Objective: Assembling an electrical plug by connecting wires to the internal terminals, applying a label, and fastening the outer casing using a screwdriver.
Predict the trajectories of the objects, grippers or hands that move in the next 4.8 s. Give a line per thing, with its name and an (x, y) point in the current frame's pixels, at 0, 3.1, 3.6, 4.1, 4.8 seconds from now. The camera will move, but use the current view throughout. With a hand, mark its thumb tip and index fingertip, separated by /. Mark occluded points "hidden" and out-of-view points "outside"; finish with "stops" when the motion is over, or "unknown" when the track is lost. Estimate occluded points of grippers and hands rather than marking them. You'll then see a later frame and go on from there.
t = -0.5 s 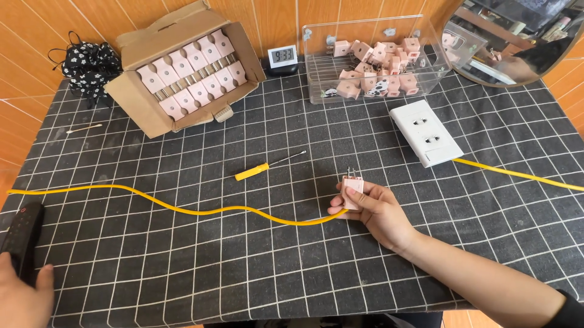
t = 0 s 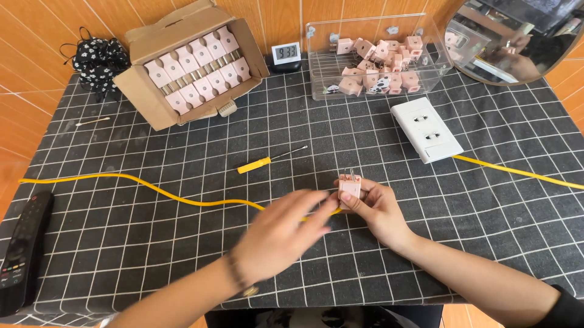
pink plug cover: (349, 189) (293, 190) stops
right hand: (343, 195)/(334, 184) (355, 178)/(336, 188) stops

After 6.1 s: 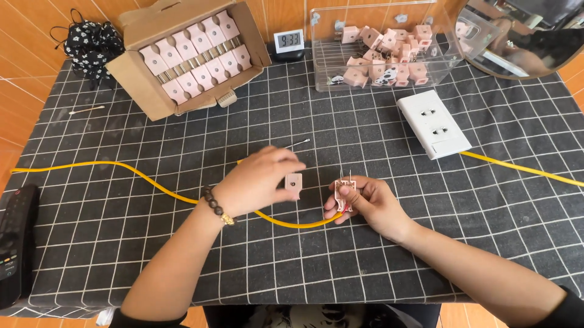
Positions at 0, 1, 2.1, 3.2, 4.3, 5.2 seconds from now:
pink plug body with yellow cord: (345, 196) (346, 198) (350, 190) (352, 192) (337, 184) (346, 195)
pink plug cover: (293, 185) (346, 186) (346, 189) (347, 191) (333, 182) (342, 194)
left hand: (297, 192)/(303, 167) (340, 200)/(349, 184) (334, 202)/(345, 189) (339, 206)/(355, 172) (331, 180)/(333, 173) (341, 193)/(343, 182)
right hand: (339, 187)/(327, 189) (334, 192)/(328, 187) (337, 211)/(332, 181) (338, 204)/(334, 184) (392, 213)/(388, 209) (354, 189)/(350, 179)

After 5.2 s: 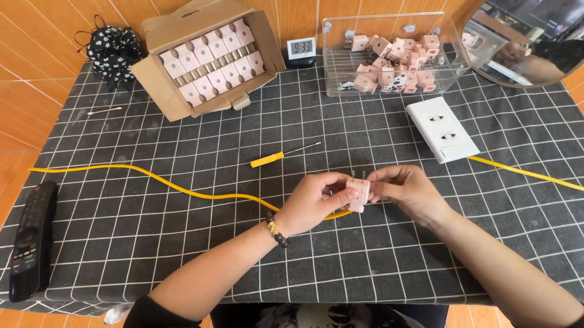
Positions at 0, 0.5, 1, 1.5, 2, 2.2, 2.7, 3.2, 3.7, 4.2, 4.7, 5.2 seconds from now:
pink plug body with yellow cord: (360, 195) (364, 198) (363, 185) (374, 174) (373, 173) (374, 172) (375, 172) (374, 169) (373, 167) (372, 169) (366, 170) (365, 170)
pink plug cover: (356, 194) (360, 197) (361, 185) (373, 174) (373, 173) (373, 172) (374, 172) (373, 169) (371, 168) (369, 169) (361, 171) (360, 171)
yellow-handled screwdriver: (278, 156) (278, 156) (278, 156) (278, 156) (278, 156) (278, 156) (278, 156) (307, 167) (323, 191) (323, 191) (318, 186) (317, 185)
left hand: (357, 191)/(358, 182) (360, 193)/(358, 182) (336, 188)/(336, 170) (59, 239)/(34, 219) (51, 236)/(27, 240) (51, 236)/(26, 237) (246, 171)/(252, 154) (308, 171)/(312, 153) (319, 199)/(321, 186) (320, 195)/(320, 189) (315, 193)/(317, 186) (315, 192)/(317, 173)
right hand: (367, 190)/(363, 180) (367, 193)/(354, 192) (355, 198)/(355, 184) (373, 184)/(367, 173) (373, 183)/(369, 175) (373, 182)/(369, 175) (368, 182)/(370, 175) (368, 180)/(371, 172) (369, 180)/(372, 173) (367, 183)/(371, 174) (363, 183)/(368, 176) (357, 186)/(366, 175)

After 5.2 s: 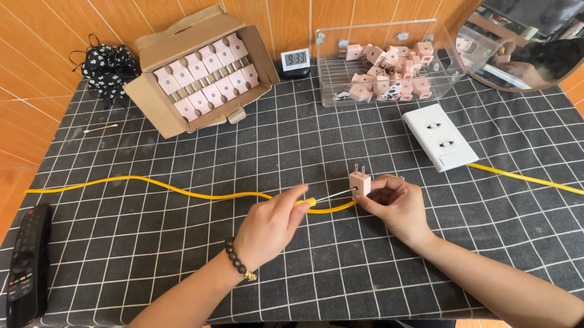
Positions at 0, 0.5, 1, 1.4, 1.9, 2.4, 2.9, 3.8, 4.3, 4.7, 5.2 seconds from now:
pink plug body with yellow cord: (360, 184) (360, 185) (359, 185) (358, 185) (358, 184) (359, 182) (362, 181) (346, 244) (324, 210) (317, 203) (325, 206)
pink plug cover: (356, 185) (356, 186) (354, 186) (354, 186) (355, 185) (355, 183) (360, 181) (346, 249) (326, 211) (320, 205) (326, 211)
yellow-handled screwdriver: (311, 202) (315, 203) (311, 202) (314, 203) (315, 202) (317, 197) (274, 170) (276, 176) stops
white power socket with yellow cord: (440, 137) (440, 137) (440, 137) (440, 137) (440, 137) (440, 137) (440, 137) (440, 137) (434, 137) (339, 212) (340, 213)
left hand: (309, 210)/(311, 190) (314, 212)/(320, 205) (312, 210)/(315, 195) (312, 211)/(318, 206) (310, 209)/(316, 204) (311, 205)/(318, 201) (274, 174)/(276, 166) (340, 248)/(351, 231) (320, 216)/(319, 198) (319, 210)/(315, 192) (329, 215)/(328, 195)
right hand: (353, 200)/(362, 189) (352, 200)/(360, 189) (350, 200)/(358, 189) (350, 201)/(358, 190) (350, 200)/(358, 189) (353, 198)/(361, 188) (369, 188)/(364, 169) (350, 245)/(344, 243) (416, 160)/(456, 137) (355, 240)/(343, 191) (353, 242)/(345, 189)

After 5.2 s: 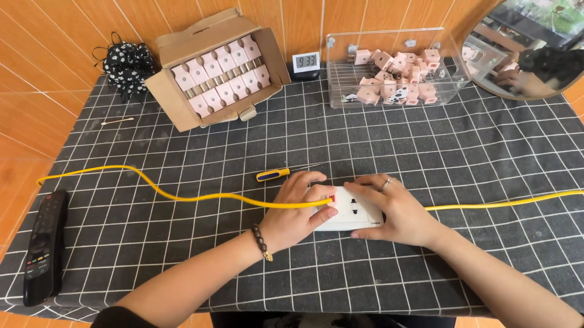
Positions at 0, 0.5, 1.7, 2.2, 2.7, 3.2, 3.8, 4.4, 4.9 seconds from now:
white power socket with yellow cord: (343, 209) (347, 197) stops
left hand: (333, 209)/(333, 190) (327, 220)/(327, 172) (326, 222)/(329, 183) (326, 222)/(328, 176) (327, 222)/(327, 182) (326, 223)/(328, 178) (326, 222)/(325, 171) (326, 222)/(324, 169) (327, 223)/(329, 181)
right hand: (355, 238)/(349, 186) (358, 226)/(362, 164) (356, 225)/(349, 179) (356, 225)/(354, 169) (355, 225)/(348, 179) (356, 225)/(350, 174) (356, 225)/(355, 166) (356, 226)/(358, 165) (355, 224)/(347, 178)

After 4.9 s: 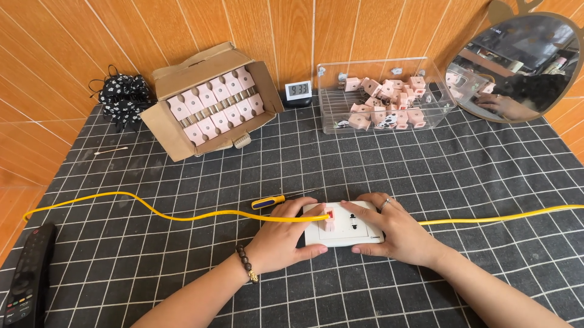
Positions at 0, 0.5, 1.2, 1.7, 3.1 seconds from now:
left hand: (324, 250)/(324, 207) (324, 249)/(320, 196) (324, 250)/(323, 205) (324, 250)/(317, 194) (325, 249)/(319, 195)
right hand: (353, 251)/(343, 204) (354, 253)/(353, 190) (353, 252)/(343, 202) (354, 252)/(354, 188) (354, 252)/(350, 194)

